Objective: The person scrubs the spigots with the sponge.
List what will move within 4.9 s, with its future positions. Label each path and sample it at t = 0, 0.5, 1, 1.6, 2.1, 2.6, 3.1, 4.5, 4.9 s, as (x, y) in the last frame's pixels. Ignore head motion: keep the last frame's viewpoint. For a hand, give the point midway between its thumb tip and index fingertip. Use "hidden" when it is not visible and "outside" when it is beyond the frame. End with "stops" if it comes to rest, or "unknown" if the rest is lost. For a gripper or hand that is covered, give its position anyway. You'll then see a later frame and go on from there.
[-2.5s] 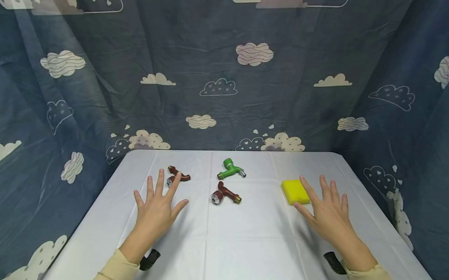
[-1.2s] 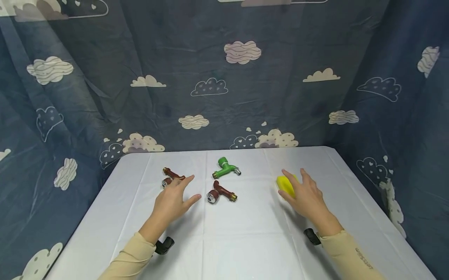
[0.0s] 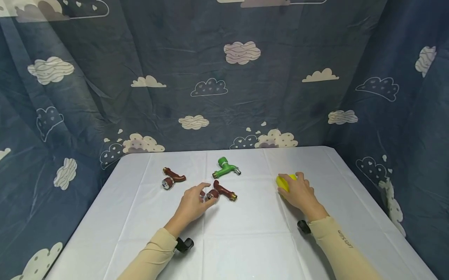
brown spigot: (220, 190) (220, 190) (220, 190) (220, 190) (220, 190) (220, 190) (220, 190) (233, 189) (239, 194)
yellow sponge: (285, 182) (285, 183) (286, 183) (288, 185) (288, 190) (291, 189) (289, 191) (274, 195) (260, 200)
left hand: (220, 191) (220, 192) (220, 193) (222, 192) (223, 190) (224, 191) (224, 192) (231, 190) (239, 194)
right hand: (285, 182) (285, 182) (286, 182) (287, 179) (287, 182) (290, 182) (288, 183) (272, 193) (257, 205)

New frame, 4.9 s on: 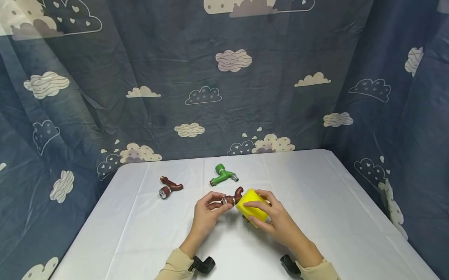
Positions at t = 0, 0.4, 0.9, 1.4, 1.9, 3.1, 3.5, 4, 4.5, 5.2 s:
brown spigot: (235, 200) (235, 204) (247, 210) (242, 210) (234, 196) (237, 201) (236, 206) (241, 215) stops
yellow sponge: (253, 205) (251, 208) (263, 198) (255, 202) (247, 213) (251, 209) (253, 209) (256, 204) stops
left hand: (235, 199) (240, 202) (243, 207) (240, 204) (234, 198) (238, 201) (241, 204) (240, 205) (238, 207) (238, 208)
right hand: (253, 211) (250, 215) (262, 202) (256, 206) (250, 219) (252, 217) (252, 218) (257, 213) (258, 209) (261, 203)

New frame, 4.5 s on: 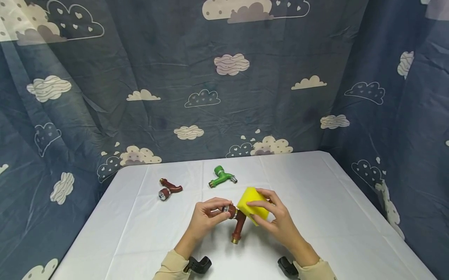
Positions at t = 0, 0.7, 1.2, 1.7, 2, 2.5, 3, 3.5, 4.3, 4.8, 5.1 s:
brown spigot: (239, 216) (239, 218) (245, 216) (247, 210) (244, 206) (237, 197) (232, 193) (226, 188) (223, 187) (224, 186) (232, 194)
yellow sponge: (253, 204) (254, 206) (256, 204) (254, 205) (252, 208) (249, 215) (250, 216) (251, 214) (250, 208) stops
left hand: (237, 207) (236, 208) (238, 209) (238, 206) (236, 204) (230, 199) (226, 198) (223, 197) (226, 200) (225, 197) (230, 198)
right hand: (256, 209) (259, 203) (265, 196) (262, 195) (260, 197) (255, 201) (257, 202) (259, 201) (254, 205) (254, 210) (253, 212)

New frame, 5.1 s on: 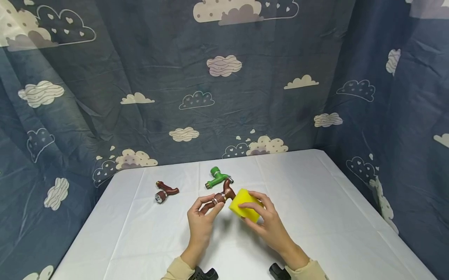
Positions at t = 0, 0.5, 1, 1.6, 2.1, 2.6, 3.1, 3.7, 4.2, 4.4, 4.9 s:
brown spigot: (227, 194) (229, 202) (238, 212) (238, 209) (238, 209) (237, 205) (232, 198) (231, 197) (233, 198) (234, 197) (231, 195)
yellow sponge: (246, 205) (245, 208) (251, 201) (255, 199) (253, 201) (250, 206) (247, 211) stops
left hand: (226, 198) (233, 201) (236, 203) (233, 203) (232, 202) (229, 199) (225, 196) (224, 194) (232, 197) stops
right hand: (248, 212) (247, 215) (252, 208) (258, 199) (259, 196) (256, 199) (251, 204) stops

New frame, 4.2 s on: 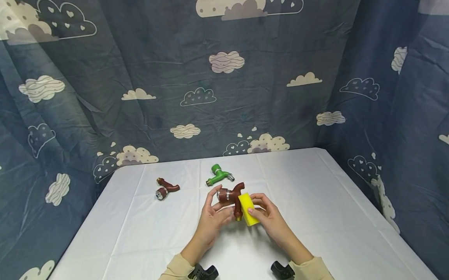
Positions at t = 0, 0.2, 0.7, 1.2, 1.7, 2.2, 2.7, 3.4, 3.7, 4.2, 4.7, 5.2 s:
brown spigot: (234, 196) (235, 195) (232, 193) (232, 194) (232, 196) (235, 195) (235, 199) (236, 204) (237, 211) (238, 213) (236, 210) (234, 209)
yellow sponge: (248, 210) (249, 210) (246, 211) (245, 212) (246, 212) (247, 210) (250, 204) stops
left hand: (233, 195) (236, 198) (234, 197) (240, 207) (238, 206) (238, 206) (238, 210) (239, 210) (241, 212) (241, 214) (240, 212) (236, 213)

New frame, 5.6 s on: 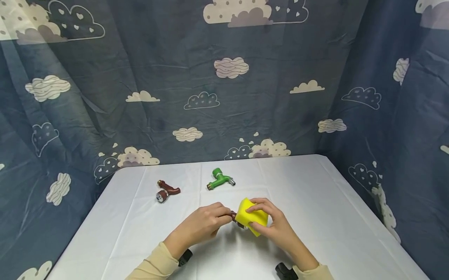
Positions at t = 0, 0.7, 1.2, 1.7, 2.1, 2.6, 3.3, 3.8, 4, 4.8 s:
brown spigot: (235, 219) (245, 229) (243, 219) (240, 209) (243, 206) (241, 203) (235, 198) (233, 197) (234, 197) (239, 206)
yellow sponge: (252, 215) (251, 219) (255, 214) (255, 209) (258, 205) (256, 205) (252, 211) (257, 208) stops
left hand: (234, 218) (241, 221) (238, 215) (235, 210) (238, 208) (240, 205) (233, 200) (231, 201) (232, 203) (242, 202)
right hand: (254, 216) (257, 216) (261, 210) (262, 206) (264, 201) (260, 205) (255, 213) (260, 209) (262, 206) (267, 203)

